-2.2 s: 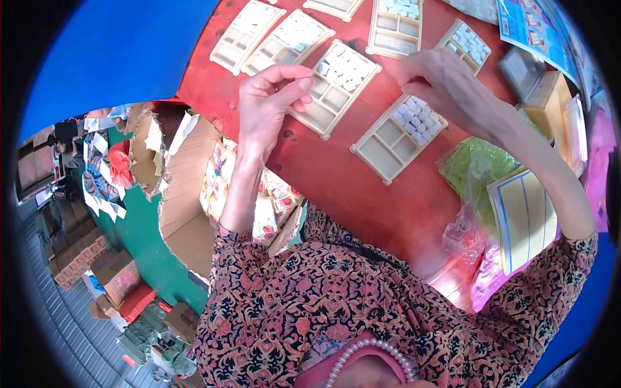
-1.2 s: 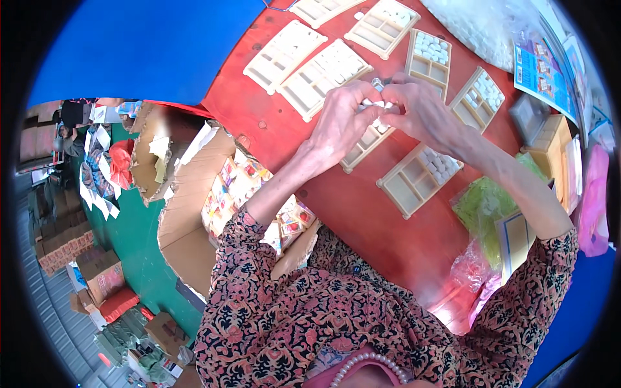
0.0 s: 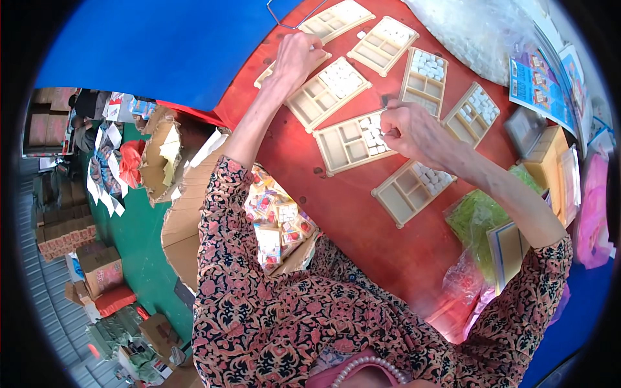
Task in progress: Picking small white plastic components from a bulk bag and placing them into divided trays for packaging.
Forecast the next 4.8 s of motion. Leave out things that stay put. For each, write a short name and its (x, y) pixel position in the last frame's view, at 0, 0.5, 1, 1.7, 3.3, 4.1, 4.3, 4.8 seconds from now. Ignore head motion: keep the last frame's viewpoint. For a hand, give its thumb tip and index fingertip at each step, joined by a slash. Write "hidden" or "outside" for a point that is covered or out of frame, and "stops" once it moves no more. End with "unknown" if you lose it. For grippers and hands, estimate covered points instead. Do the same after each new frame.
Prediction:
left hand: (318, 52)/(319, 46) (306, 47)/(306, 45) (290, 44)/(290, 45) (303, 40)/(304, 38) (291, 53)/(287, 55) (287, 58)/(283, 59) (286, 58)/(284, 60) (288, 41)/(284, 42)
right hand: (391, 136)/(398, 134) (390, 140)/(397, 136) (386, 135)/(388, 138) (371, 125)/(375, 128) (373, 131)/(376, 135) (374, 133)/(378, 137) (375, 134)/(380, 138) (370, 132)/(374, 136)

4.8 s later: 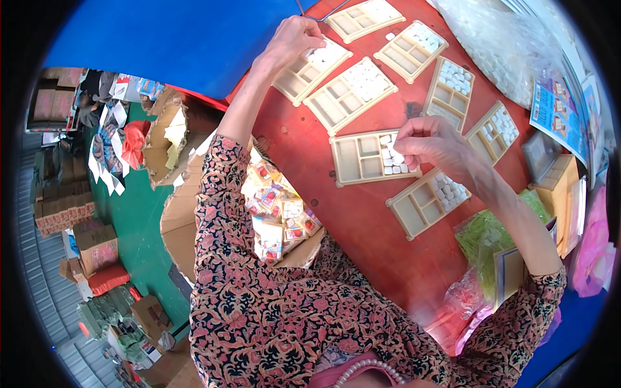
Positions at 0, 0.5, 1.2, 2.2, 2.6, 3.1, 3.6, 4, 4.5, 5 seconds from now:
handful of white plastic pieces: hidden (311, 30) hidden (433, 94) (445, 68) (460, 75) (446, 71) (445, 71) (444, 69) hidden
left hand: (320, 37)/(316, 38) (330, 17)/(330, 19) (389, 37)/(387, 34) (448, 83)/(450, 89) (454, 83)/(451, 78) (467, 90)/(459, 80) (454, 86)/(444, 75) (452, 85)/(443, 75) (454, 84)/(445, 76) (455, 76)/(451, 69)
right hand: (398, 145)/(401, 149) (408, 133)/(408, 137) (416, 130)/(418, 136) (474, 71)/(469, 74) (471, 75)/(470, 79) (473, 73)/(473, 72) (471, 73)/(469, 73) (470, 75)/(468, 77) (461, 74)/(464, 73) (473, 70)/(468, 65)

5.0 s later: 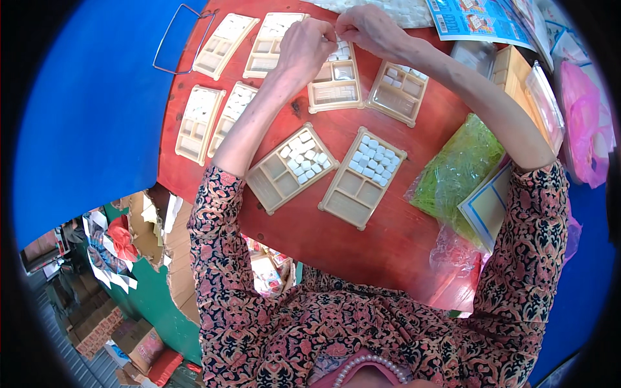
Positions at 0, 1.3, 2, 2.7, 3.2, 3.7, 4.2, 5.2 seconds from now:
handful of white plastic pieces: hidden hidden hidden (346, 62) (350, 65) (354, 68) (359, 71) (273, 30)
left hand: (336, 44)/(329, 40) (326, 55)/(317, 54) (313, 58)/(304, 57) (363, 74)/(362, 73) (390, 79)/(391, 73) (387, 69)/(389, 69) (369, 61)/(369, 64) (290, 32)/(287, 32)
right hand: (349, 28)/(342, 27) (339, 35)/(337, 35) (353, 24)/(355, 22) (409, 66)/(406, 62) (392, 71)/(392, 65) (395, 71)/(394, 67) (395, 67)/(399, 65) (299, 11)/(299, 8)

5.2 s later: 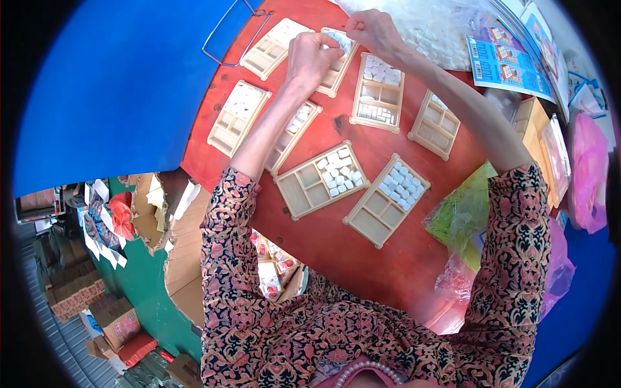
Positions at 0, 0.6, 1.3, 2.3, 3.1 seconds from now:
handful of white plastic pieces: (325, 47) (326, 47) (327, 48) (331, 52) (265, 64)
left hand: (341, 52)/(337, 51) (338, 54)/(334, 54) (340, 54)/(336, 55) (342, 56)/(337, 56) (260, 49)/(271, 50)
right hand: (350, 33)/(350, 31) (351, 43)/(353, 39) (356, 40)/(359, 43) (358, 48)/(356, 45) (351, 48)/(340, 38)

